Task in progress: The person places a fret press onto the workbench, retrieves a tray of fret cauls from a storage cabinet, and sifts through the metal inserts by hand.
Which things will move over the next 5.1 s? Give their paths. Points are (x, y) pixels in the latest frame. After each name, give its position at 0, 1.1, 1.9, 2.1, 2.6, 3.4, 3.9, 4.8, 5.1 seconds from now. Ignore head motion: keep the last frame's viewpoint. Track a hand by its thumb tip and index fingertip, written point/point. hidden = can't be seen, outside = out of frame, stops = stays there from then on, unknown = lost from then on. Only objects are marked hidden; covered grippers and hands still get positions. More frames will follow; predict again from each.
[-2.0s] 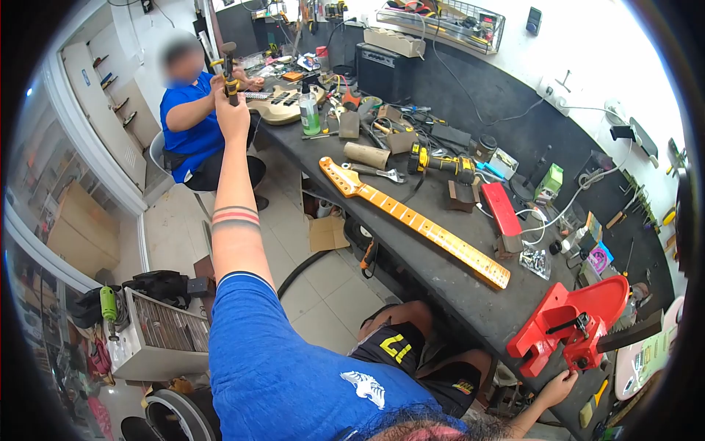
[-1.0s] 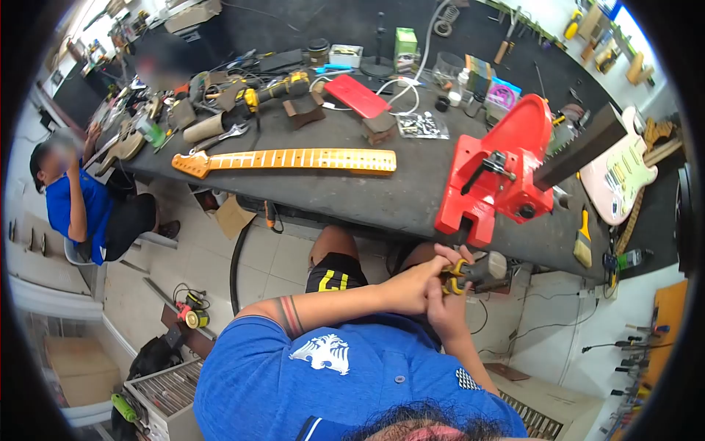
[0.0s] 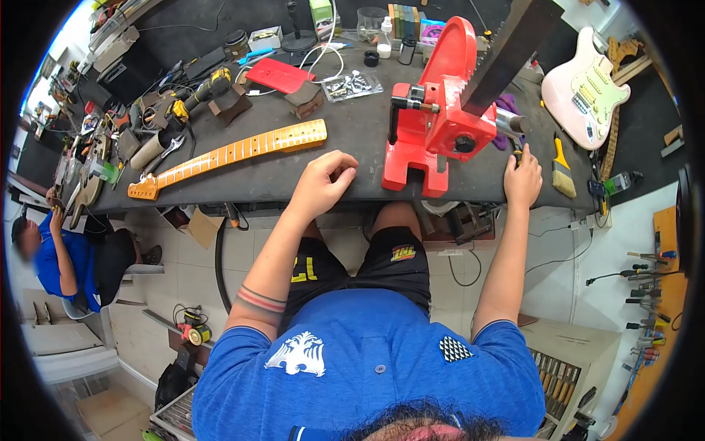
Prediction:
yellow and black handled pliers: (518, 146) (517, 148) (515, 145) (515, 145) (515, 145) (524, 166) stops
left hand: (352, 172)/(352, 167) (360, 176)/(347, 179) (349, 172)/(335, 178) (349, 171)/(335, 179) (349, 171)/(335, 178) (368, 133)/(364, 134) (370, 128)/(370, 128) (364, 124)/(366, 126) (362, 124)/(364, 124)
right hand: (513, 157)/(527, 145) (516, 159)/(527, 147) (513, 160)/(526, 148) (512, 160)/(525, 148) (512, 161)/(527, 149) (555, 390)/(568, 381) outside/(543, 440) outside outside

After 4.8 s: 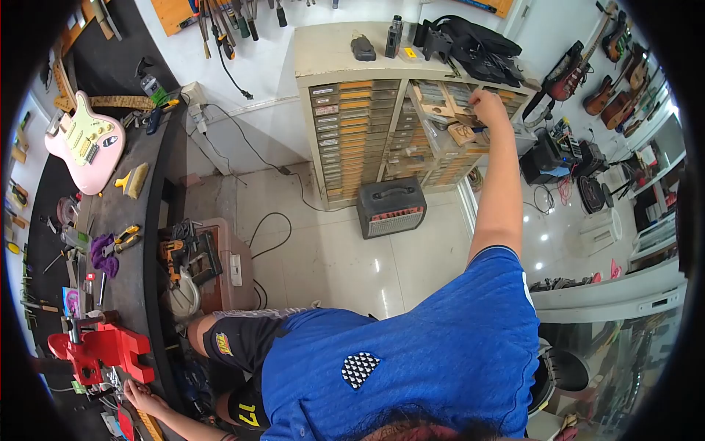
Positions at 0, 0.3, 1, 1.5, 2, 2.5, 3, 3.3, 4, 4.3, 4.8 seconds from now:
small metal fret caul: hidden hidden hidden hidden hidden hidden hidden hidden (438, 91) (367, 186) (195, 430)
left hand: (126, 380)/(127, 378) (127, 381)/(127, 379) (127, 381)/(127, 379) (127, 381)/(127, 380) (128, 382)/(127, 380) (128, 383)/(127, 379) (128, 383)/(127, 380) (128, 384)/(127, 381) (129, 380)/(126, 375) (132, 380)/(131, 378) (200, 435)/(192, 428)
right hand: (480, 106)/(474, 101) (478, 108)/(472, 101) (470, 103)/(469, 98) (471, 103)/(463, 91) (442, 102)/(441, 97) (448, 105)/(447, 96) (447, 104)/(444, 96) (442, 101)/(437, 95) (442, 99)/(436, 88) (426, 59)/(427, 51) (184, 425)/(177, 424)

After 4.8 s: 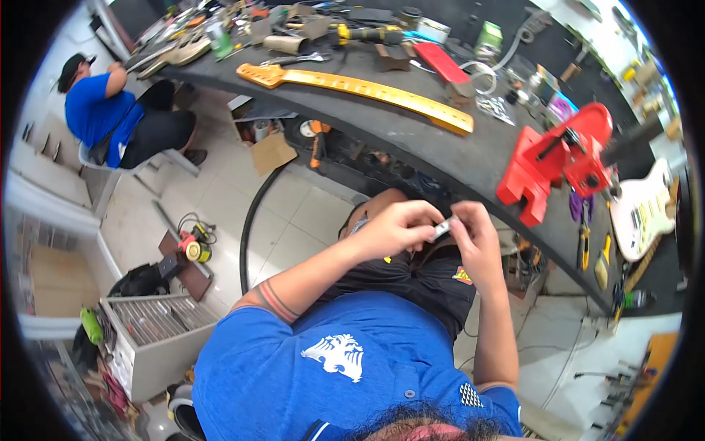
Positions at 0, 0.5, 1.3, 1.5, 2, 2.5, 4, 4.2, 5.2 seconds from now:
maple guitar neck: (361, 88) (357, 89) (426, 125) (430, 123) (416, 127) (423, 116) (397, 131) (388, 117) hidden
small metal fret caul: (441, 229) (263, 134) (289, 83) (285, 84) (280, 84) (284, 84) (281, 120) (296, 113) (570, 348)
left hand: (433, 233)/(442, 224) (264, 140)/(268, 137) (284, 84)/(285, 85) (282, 81)/(282, 83) (277, 80)/(277, 87) (282, 81)/(276, 85) (278, 111)/(291, 116) (289, 110)/(302, 107) (568, 324)/(564, 326)
right hand: (455, 224)/(458, 209) (456, 135)/(467, 112) (492, 204)/(558, 149) (485, 213)/(558, 140) (456, 244)/(544, 136) (494, 214)/(569, 146) (494, 212)/(519, 184) (475, 185)/(494, 161) (564, 365)/(567, 363)

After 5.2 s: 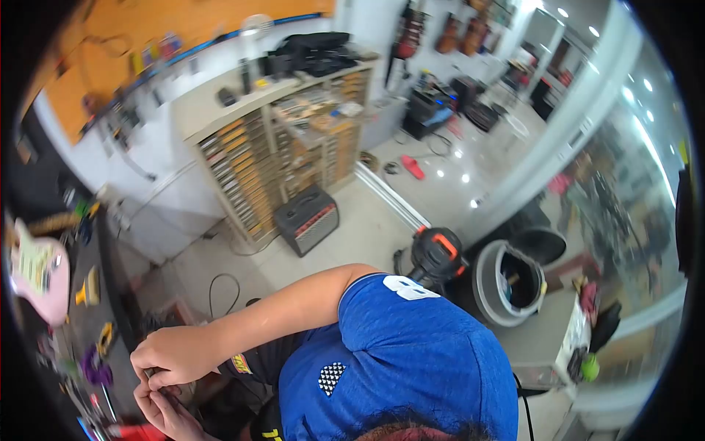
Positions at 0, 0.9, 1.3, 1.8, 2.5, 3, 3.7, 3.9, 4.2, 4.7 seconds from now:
small metal fret caul: (149, 373) (277, 150) (273, 163) (253, 224) (198, 297) (274, 324) (258, 268) (242, 271) (231, 218) (257, 180)
clear drawer tray of fret cauls: (316, 114) (316, 114) (316, 114) (317, 120) (294, 211) (316, 211) (308, 186) stops
small component with red and blue wires: hidden hidden hidden hidden (254, 230) (254, 230) (271, 230) (269, 215) (283, 204) (307, 199)
left hand: (149, 387)/(152, 380) (270, 159)/(268, 150) (266, 167)/(270, 165) (254, 228)/(257, 228) (201, 293)/(213, 296) (332, 341)/(319, 351) (285, 268)/(272, 277) (257, 260)/(249, 272) (258, 196)/(243, 214) (287, 157)/(265, 169)
right hand: (161, 388)/(154, 377) (279, 153)/(281, 147) (332, 109)/(339, 105) (333, 127)/(328, 118) (363, 191)/(327, 183) (388, 178)/(361, 181) (251, 227)/(242, 222) (247, 210)/(243, 207) (259, 189)/(250, 183) (300, 145)/(298, 136)

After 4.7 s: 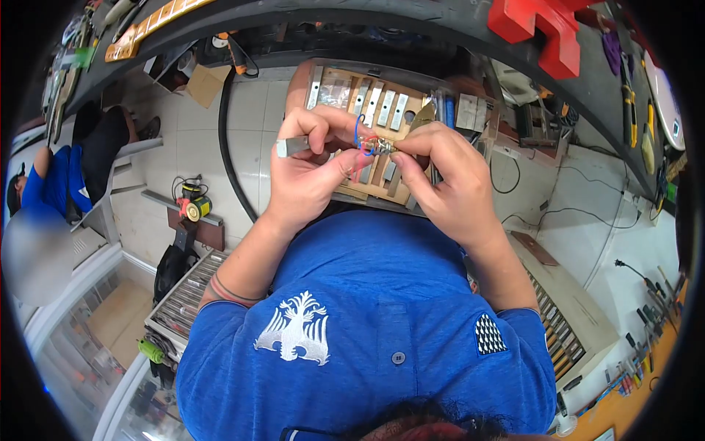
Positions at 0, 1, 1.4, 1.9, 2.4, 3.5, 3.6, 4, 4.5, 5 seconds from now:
small metal fret caul: (293, 146) (309, 164) (322, 168) (342, 195) (351, 196) (356, 106) (357, 106) (359, 115) (354, 113) (344, 106)
clear drawer tray of fret cauls: (397, 130) (397, 130) (397, 130) (397, 130) (397, 130) (397, 130) (397, 130) (388, 145) stops
small component with red and blue wires: (374, 144) (377, 166) (382, 168) (396, 181) (400, 183) hidden hidden hidden hidden hidden
small clear plastic parts bag: (334, 93) (334, 93) (334, 93) (334, 93) (334, 93) (340, 100) (348, 102) (346, 107) (353, 105) (352, 104)
left hand: (364, 154)/(319, 141) (370, 163)/(336, 159) (375, 164)/(340, 158) (381, 170)/(352, 174) (386, 174)/(360, 175) (345, 107)/(352, 96) (343, 109)/(351, 97) (344, 118)/(350, 105) (340, 114)/(347, 105) (337, 111)/(340, 99)
right hand: (396, 161)/(407, 151) (409, 159)/(413, 164) (406, 167)/(411, 156) (411, 165)/(413, 168) (419, 157)/(420, 174) (421, 85)/(413, 75) (401, 79)/(391, 70) (389, 80)/(378, 74) (389, 78)/(379, 72) (386, 79)/(369, 72)

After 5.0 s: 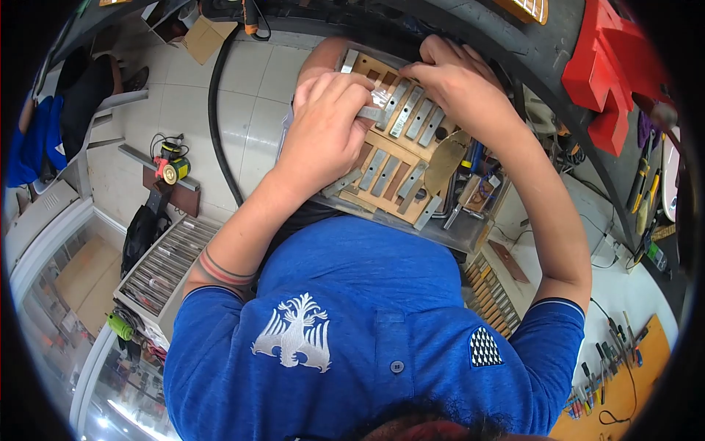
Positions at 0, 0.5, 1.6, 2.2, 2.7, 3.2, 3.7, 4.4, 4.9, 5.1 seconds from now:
small metal fret caul: (370, 112) (370, 113) (359, 112) (386, 164) (398, 196) (409, 203) (411, 203) (389, 183) (405, 185) (410, 193)
small teal capacitor: hidden hidden hidden (442, 158) (454, 191) (469, 203) (465, 198) (459, 192) (453, 195) (450, 194)
left hand: (359, 117)/(367, 103) (362, 117)/(366, 103) (361, 109)/(357, 103) (425, 176)/(425, 151) (425, 194)/(426, 186) (451, 216)/(459, 196) (450, 211)/(460, 200) (439, 187)/(443, 169) (443, 189)/(441, 178) (440, 188)/(436, 184)
right hand: (430, 88)/(412, 72) (430, 85)/(419, 75) (434, 101)/(423, 82) (453, 162)/(441, 149) (465, 196)/(452, 182) (485, 202)/(460, 192) (470, 197)/(437, 199) (470, 201)/(455, 193) (462, 209)/(456, 202) (457, 209)/(454, 195)

